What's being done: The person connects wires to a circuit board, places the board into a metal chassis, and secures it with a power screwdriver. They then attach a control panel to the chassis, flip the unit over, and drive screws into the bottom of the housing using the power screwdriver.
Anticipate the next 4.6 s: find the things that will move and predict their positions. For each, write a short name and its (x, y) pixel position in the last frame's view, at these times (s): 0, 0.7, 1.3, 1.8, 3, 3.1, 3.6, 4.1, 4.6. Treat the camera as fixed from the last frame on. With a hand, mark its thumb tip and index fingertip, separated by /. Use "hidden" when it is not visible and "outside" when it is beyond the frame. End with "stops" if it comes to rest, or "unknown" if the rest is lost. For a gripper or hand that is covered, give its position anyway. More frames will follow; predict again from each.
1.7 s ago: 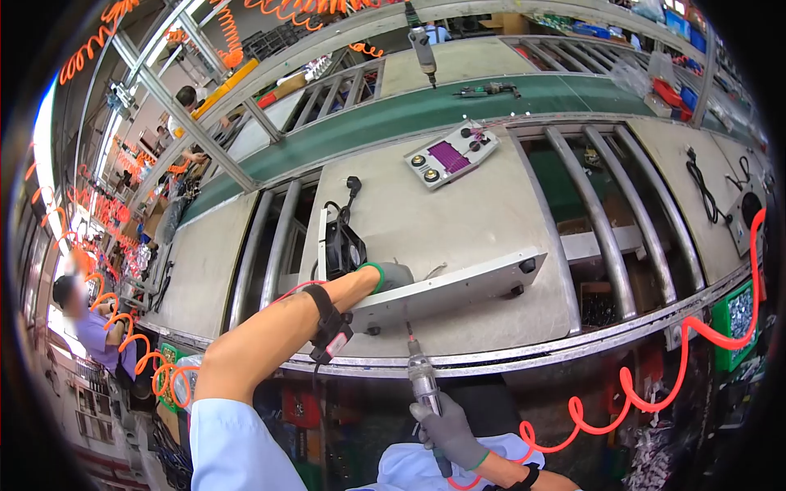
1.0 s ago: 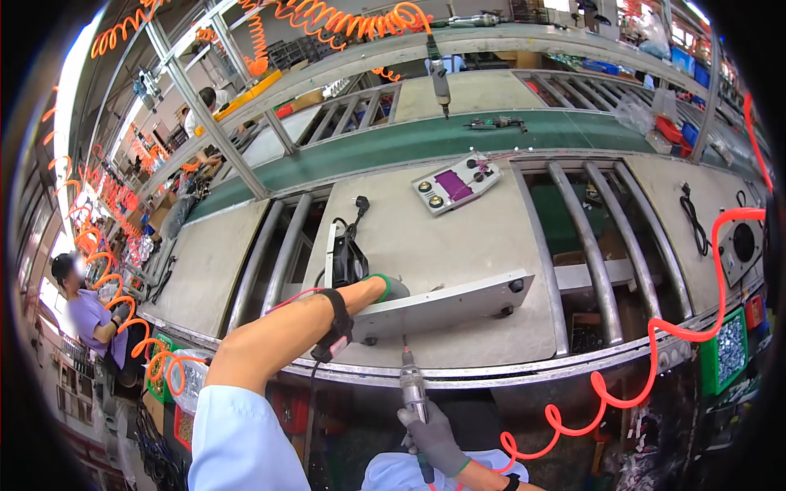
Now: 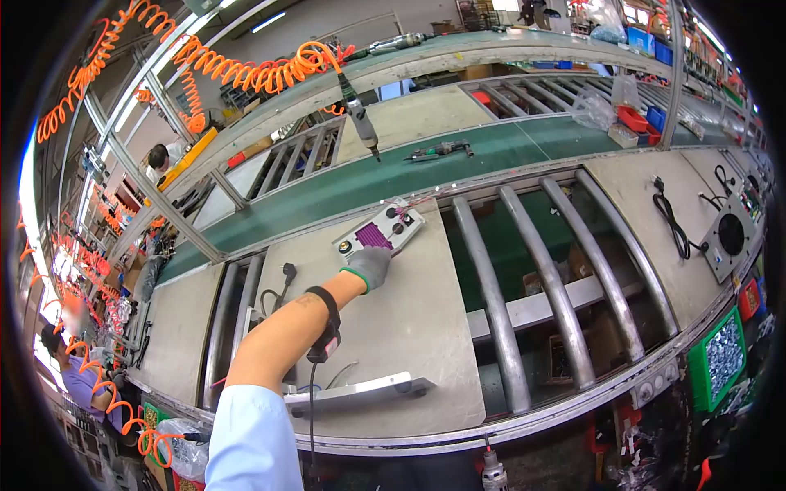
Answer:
silver pneumatic screwdriver: (494, 475) (475, 464) (461, 451) (445, 440) (534, 455) stops
white and purple control panel: (378, 234) (449, 307) (414, 314) (380, 338) stops
grey metal chassis with fan: (344, 396) (344, 396) (344, 396) (325, 399) (315, 397) stops
left hand: (378, 269)/(380, 261) (444, 299)/(448, 298) (416, 307)/(409, 311) (369, 396)/(354, 381) (440, 453)/(444, 444) (449, 449)/(453, 440) (479, 447)/(481, 435) (475, 448)/(478, 433) (476, 442)/(477, 435)
right hand: outside outside/(476, 477) (446, 477)/(457, 469) (432, 468)/(443, 463) (555, 482)/(557, 449) stops

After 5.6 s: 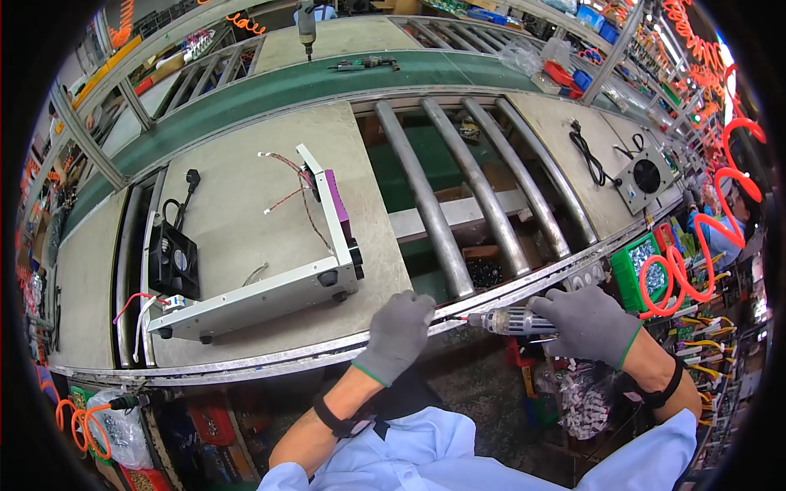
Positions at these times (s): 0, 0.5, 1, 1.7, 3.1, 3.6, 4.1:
silver pneumatic screwdriver: (517, 322) (512, 320) (516, 325) (407, 373) (392, 361) (387, 355) (385, 354)
left hand: (431, 312)/(430, 306) (424, 309)/(427, 303) (446, 325)/(443, 319) (321, 308)/(344, 315) (322, 286)/(308, 261) (316, 292)/(307, 282) (320, 293)/(305, 284)
right hand: (552, 345)/(543, 310) (546, 342)/(537, 307) (554, 351)/(540, 312) (417, 412)/(419, 371) (387, 400)/(395, 383) (384, 394)/(391, 379) (381, 392)/(389, 379)

